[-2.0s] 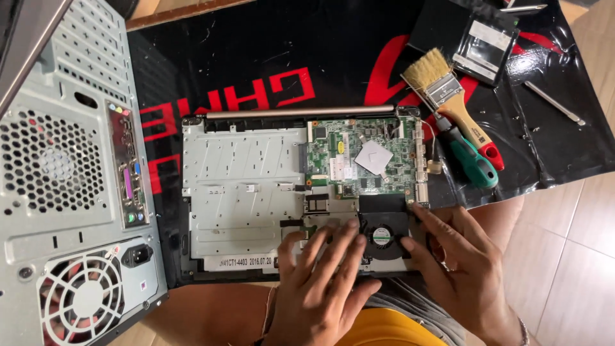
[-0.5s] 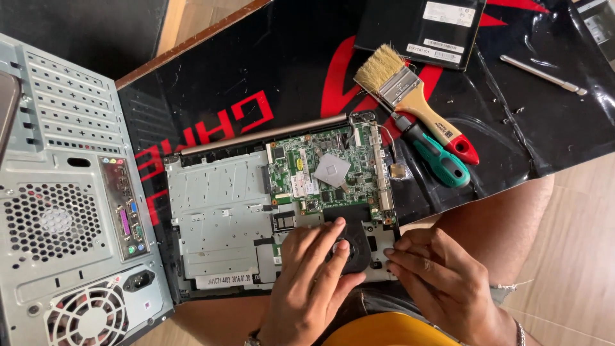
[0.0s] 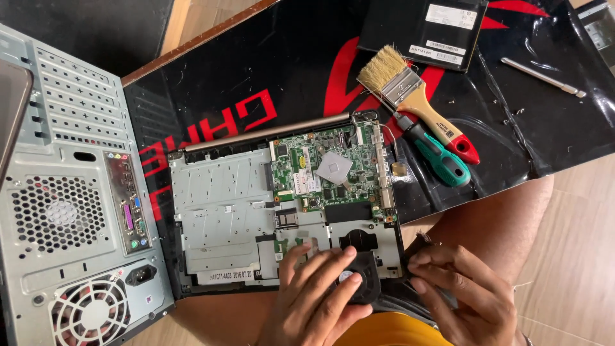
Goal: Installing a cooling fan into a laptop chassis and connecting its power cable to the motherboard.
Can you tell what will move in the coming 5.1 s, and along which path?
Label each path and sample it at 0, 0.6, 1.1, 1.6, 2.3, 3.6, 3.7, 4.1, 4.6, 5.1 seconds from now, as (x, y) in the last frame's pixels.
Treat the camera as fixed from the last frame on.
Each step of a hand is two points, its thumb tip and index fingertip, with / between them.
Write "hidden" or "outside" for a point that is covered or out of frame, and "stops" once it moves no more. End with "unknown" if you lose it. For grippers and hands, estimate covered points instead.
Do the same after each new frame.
black laptop cooling fan: (390, 259) (431, 275) (424, 290) (456, 276) (384, 263) (239, 261) (237, 262) (238, 264) (275, 227) (240, 258)
open laptop chassis with motherboard: (286, 205) (283, 216) (282, 225) (312, 259) (267, 187) (247, 189) stops

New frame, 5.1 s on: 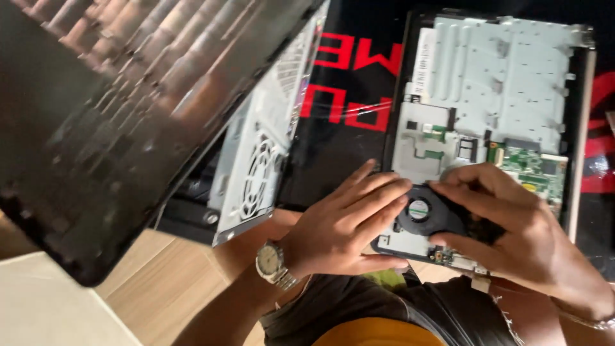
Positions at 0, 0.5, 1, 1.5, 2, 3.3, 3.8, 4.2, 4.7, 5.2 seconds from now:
black laptop cooling fan: (424, 210) (425, 212) (427, 216) (427, 214) (430, 228) (459, 280) (458, 282) (464, 274) (483, 262) (441, 221)
left hand: (411, 261)/(405, 196) (414, 262)/(405, 205) (417, 262)/(410, 204) (419, 266)/(407, 206) (431, 258)/(409, 203) (429, 276)/(408, 212) (435, 260)/(411, 182) (424, 259)/(409, 183) (408, 272)/(394, 208) (399, 264)/(393, 210)
right hand: (441, 245)/(432, 188) (443, 248)/(432, 193) (439, 253)/(440, 199) (437, 249)/(439, 198) (454, 258)/(462, 235) (480, 300)/(497, 260) (480, 299)/(489, 264) (479, 290)/(502, 260) (514, 287)/(516, 247) (459, 250)/(469, 200)

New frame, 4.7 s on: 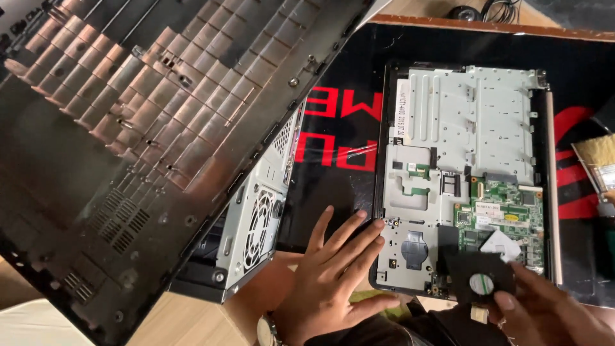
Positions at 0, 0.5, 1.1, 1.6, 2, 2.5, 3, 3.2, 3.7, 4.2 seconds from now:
black laptop cooling fan: (480, 281) (431, 247) (410, 248) (415, 252) (413, 250) (416, 253) (399, 305) (403, 323) (418, 329) (429, 325)
left hand: (402, 300)/(383, 240) (395, 293)/(383, 241) (397, 289)/(383, 244) (398, 292)/(394, 244) (399, 292)/(395, 243) (399, 293)/(396, 246) (392, 296)/(390, 289) (398, 318)/(390, 304) (420, 330)/(424, 327) (399, 327)/(396, 297)
right hand: (512, 305)/(509, 263) (450, 274)/(454, 225) (421, 279)/(429, 233) (421, 286)/(424, 239) (423, 284)/(419, 246) (427, 285)/(424, 245) (409, 320)/(414, 315) (403, 329)/(403, 322) (399, 337)/(402, 321) (455, 338)/(451, 335)

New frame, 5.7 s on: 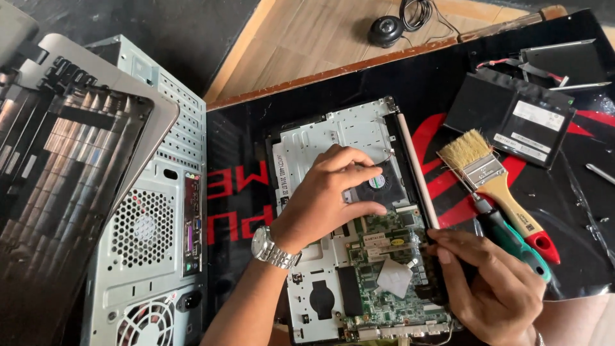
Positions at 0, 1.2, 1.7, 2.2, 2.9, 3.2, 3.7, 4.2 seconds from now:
black laptop cooling fan: (379, 185) (381, 175) (376, 170) (339, 137) (294, 136) (344, 173) (414, 240) (419, 248)
left hand: (383, 214)/(384, 175) (379, 202)/(385, 161) (373, 202)/(375, 140) (346, 160)/(327, 116) (308, 154)/(270, 119) (351, 192)/(331, 152) (405, 258)/(407, 221) (397, 251)/(408, 218)
right hand: (444, 252)/(445, 245) (454, 247)/(453, 247) (451, 245)/(453, 251) (451, 253)/(450, 254) (476, 250)/(469, 244) (462, 246)/(459, 237) (444, 249)/(455, 226) (454, 243)/(465, 224)

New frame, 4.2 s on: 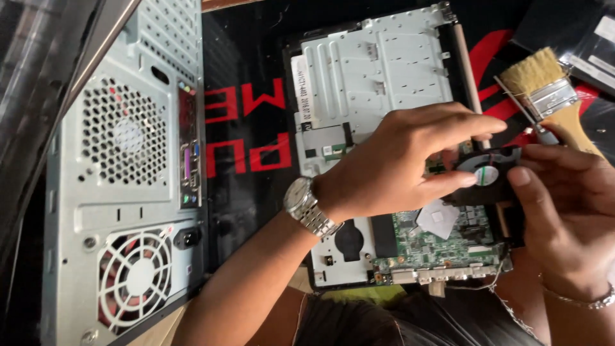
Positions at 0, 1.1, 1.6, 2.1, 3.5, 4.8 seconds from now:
black laptop cooling fan: (485, 177) (351, 231) (332, 247) (331, 243) (334, 243) (347, 251)
left hand: (466, 176)/(502, 125) (345, 237)/(346, 206) (328, 232)/(326, 208) (318, 233)/(314, 213) (324, 274)/(324, 241) (299, 264)/(289, 234)
right hand: (519, 174)/(537, 152) (526, 152)/(503, 162) unknown

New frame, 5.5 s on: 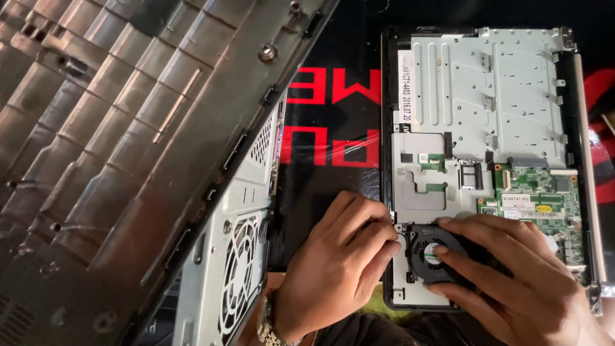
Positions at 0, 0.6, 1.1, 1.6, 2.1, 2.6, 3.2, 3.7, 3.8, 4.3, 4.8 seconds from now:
black laptop cooling fan: (437, 254) (439, 250) (437, 250) (437, 253) (437, 251) (444, 248) (454, 245) (441, 253) stops
left hand: (398, 244)/(397, 241) (400, 245)/(401, 240) (399, 248)/(415, 221) (407, 256)/(414, 222) (427, 279)/(415, 218) (428, 285)/(417, 218) (418, 306)/(421, 225) (417, 308)/(419, 233) (417, 307)/(420, 235) (417, 304)/(420, 237) (417, 298)/(412, 228)
right hand: (439, 301)/(443, 262) (436, 295)/(442, 256) (440, 293)/(435, 261) (437, 300)/(435, 266) (436, 299)/(446, 245) (432, 287)/(460, 238) (473, 286)/(465, 234) (449, 295)/(447, 253) (448, 297)/(444, 254) (448, 297)/(441, 258) (447, 298)/(438, 262)

